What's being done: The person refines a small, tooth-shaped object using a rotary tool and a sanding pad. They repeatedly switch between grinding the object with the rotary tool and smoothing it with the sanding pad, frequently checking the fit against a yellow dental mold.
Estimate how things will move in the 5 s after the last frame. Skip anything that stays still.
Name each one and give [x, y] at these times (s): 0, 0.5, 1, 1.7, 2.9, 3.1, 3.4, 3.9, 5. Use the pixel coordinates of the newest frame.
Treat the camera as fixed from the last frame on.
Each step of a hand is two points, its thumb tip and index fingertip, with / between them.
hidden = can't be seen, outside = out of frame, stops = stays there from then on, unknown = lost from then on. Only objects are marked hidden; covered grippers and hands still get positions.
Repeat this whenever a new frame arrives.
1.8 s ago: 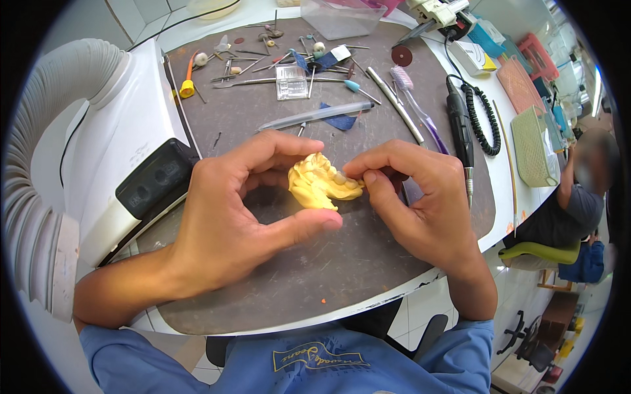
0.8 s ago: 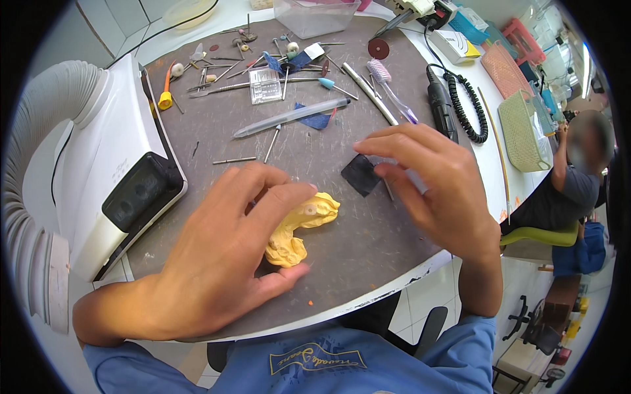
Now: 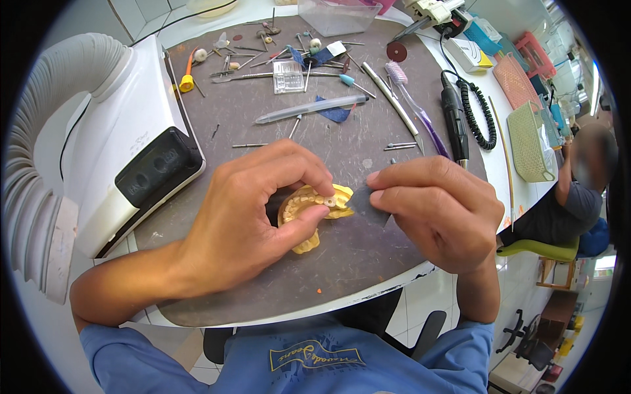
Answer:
black square sanding pad: [367, 202] [374, 186] [379, 154] [379, 176] [352, 209] [351, 208] [354, 205] [351, 213] [360, 213]
small tooth-shaped crown: [329, 201] [332, 201] [335, 204] [335, 204] [335, 204] [335, 204] [334, 204] [338, 207] [343, 209]
left hand: [314, 210]/[320, 195] [318, 207]/[322, 195] [319, 211]/[324, 195] [319, 215]/[326, 197] [317, 213]/[327, 196] [318, 212]/[328, 194] [320, 216]/[331, 194] [321, 214]/[324, 199] [322, 216]/[332, 198]
right hand: [392, 202]/[381, 190] [380, 192]/[399, 168] [400, 176]/[381, 154] [392, 179]/[380, 166] [368, 220]/[357, 204] [364, 216]/[348, 194] [369, 213]/[369, 159] [368, 212]/[344, 191] [375, 225]/[364, 200]

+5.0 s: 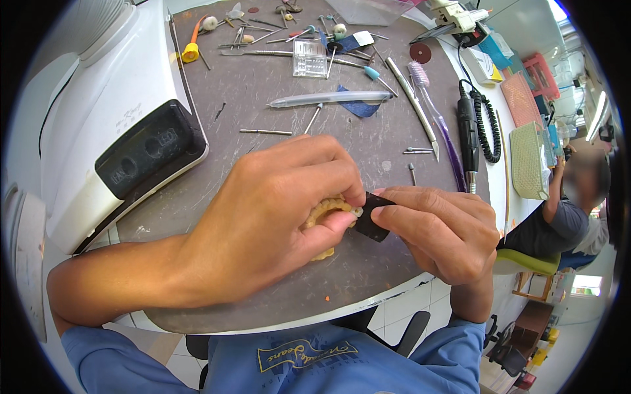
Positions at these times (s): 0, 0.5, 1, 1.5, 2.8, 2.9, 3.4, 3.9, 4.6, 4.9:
black square sanding pad: [374, 217] [377, 217] [377, 218] [368, 157] stops
small tooth-shaped crown: [358, 212] [358, 212] [358, 211] [354, 197] [342, 167] [343, 170] [344, 176] stops
black rotary tool handpiece: [468, 136] [468, 136] [468, 136] [468, 136] [499, 230] [493, 233] [454, 233] [449, 236] stops
left hand: [332, 217]/[349, 200] [334, 217]/[351, 201] [334, 216]/[348, 199] [331, 206]/[340, 192] [336, 184]/[335, 160] [337, 186]/[338, 162] [333, 182]/[334, 165] [334, 182]/[337, 163] stops
right hand: [389, 231]/[384, 205] [385, 227]/[386, 206] [387, 222]/[388, 206] [425, 156]/[411, 122] [402, 212]/[435, 156] [391, 211]/[434, 157] [354, 219]/[401, 187] [350, 221]/[394, 192] stops

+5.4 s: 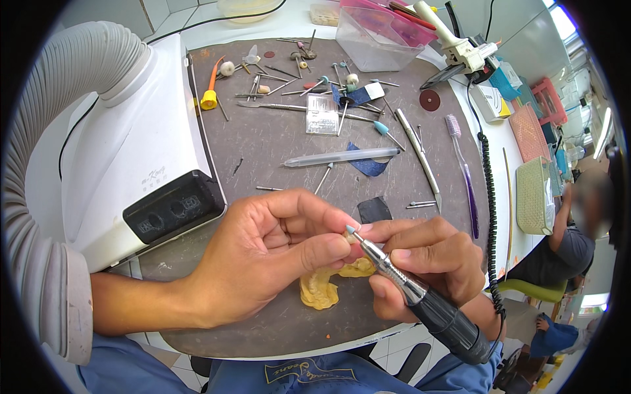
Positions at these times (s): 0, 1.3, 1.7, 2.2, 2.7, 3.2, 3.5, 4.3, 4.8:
yellow dental mold: [324, 283] [324, 283] [324, 283] [324, 283] [333, 266] [332, 266] [335, 265] [341, 259] [343, 247]
black square sanding pad: [374, 210] [374, 210] [374, 210] [374, 210] [374, 210] [374, 210] [374, 210] [374, 214] [387, 206]
small tooth-shaped crown: [349, 238] [331, 231] [343, 248] [339, 250] [343, 255] [343, 251] [352, 245] [356, 239] [349, 242]
black rotary tool handpiece: [426, 302] [470, 196] [462, 203] stops
left hand: [340, 244]/[344, 226] [325, 245]/[329, 226] [328, 256]/[340, 246] [319, 255]/[338, 243] [322, 259]/[332, 248] [326, 258]/[335, 242] [328, 279]/[349, 235] [322, 269]/[353, 234] [322, 267]/[345, 220]
right hand: [352, 278]/[389, 256] [460, 222]/[470, 192] [455, 225]/[473, 200] [463, 233]/[474, 212] [363, 276]/[376, 246] [359, 267]/[364, 242] [367, 258]/[373, 239] [392, 222]/[373, 195] [406, 197]/[403, 178]

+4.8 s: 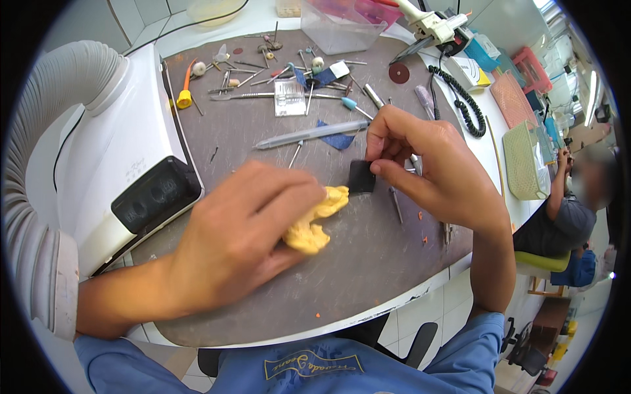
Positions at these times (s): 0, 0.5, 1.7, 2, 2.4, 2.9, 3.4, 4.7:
yellow dental mold: [315, 217] [318, 227] [299, 224] [301, 227] stops
black square sanding pad: [362, 176] [360, 142] [357, 207] [347, 235] [342, 231] [341, 228] [342, 223] [348, 225]
small tooth-shaped crown: [327, 215] [320, 219] [325, 223] [331, 225] [332, 226] [332, 225] [332, 225] [335, 231]
left hand: [305, 245]/[318, 192] [311, 238]/[324, 194] [309, 229]/[320, 210] [312, 235]/[322, 215] [312, 232]/[317, 217] [307, 233]/[317, 219] [307, 234]/[317, 218] [316, 239]/[325, 219]
right hand: [381, 166]/[375, 147] [394, 150]/[368, 139] [386, 191]/[368, 184] [367, 236]/[361, 221] [362, 237]/[358, 222] [361, 234]/[357, 217] [362, 231]/[357, 213] [362, 241]/[354, 218]

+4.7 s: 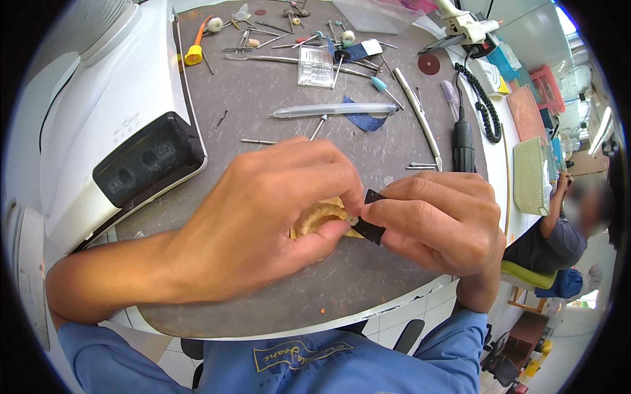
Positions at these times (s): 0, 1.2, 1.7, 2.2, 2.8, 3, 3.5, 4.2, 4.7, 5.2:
right hand: [378, 235]/[375, 209] [383, 234]/[378, 217] [381, 234]/[386, 223] [382, 232]/[390, 225] [380, 235]/[382, 224] [381, 234]/[386, 224] [382, 234]/[387, 224] [386, 236]/[390, 225] stops

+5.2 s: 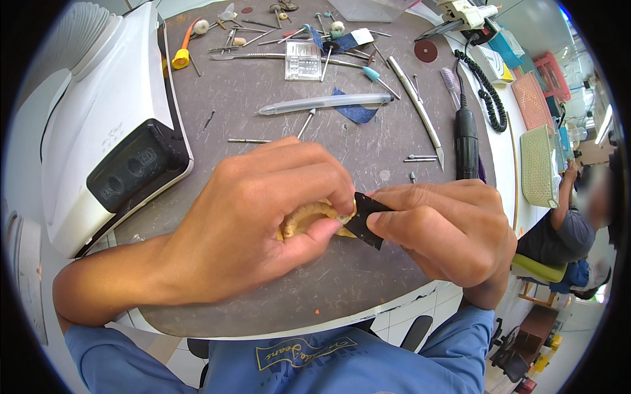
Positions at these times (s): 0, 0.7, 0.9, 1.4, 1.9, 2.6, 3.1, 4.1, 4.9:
yellow dental mold: [310, 217] [302, 240] [330, 219] [319, 206] [316, 207] [314, 205] [313, 206] [326, 212] [337, 204]
black square sanding pad: [366, 221] [397, 158] [389, 169] [352, 222] [347, 228] [342, 232] [338, 235] [328, 214] [364, 187]
small tooth-shaped crown: [345, 219] [304, 221] [310, 219] [323, 213] [322, 217] [326, 214] [326, 215] hidden [340, 197]
left hand: [314, 227]/[334, 209] [250, 247]/[323, 244] [290, 243]/[324, 204] [298, 225]/[316, 205] [297, 222]/[310, 210] [298, 220]/[314, 208] [301, 221]/[314, 208] [293, 214]/[310, 193] [310, 227]/[330, 186]
right hand: [388, 231]/[390, 224] [406, 163]/[413, 141] [407, 170]/[408, 156] [387, 237]/[378, 210] [369, 240]/[371, 225] [366, 245]/[367, 231] [369, 251]/[364, 228] [343, 240]/[334, 176] [368, 228]/[367, 128]

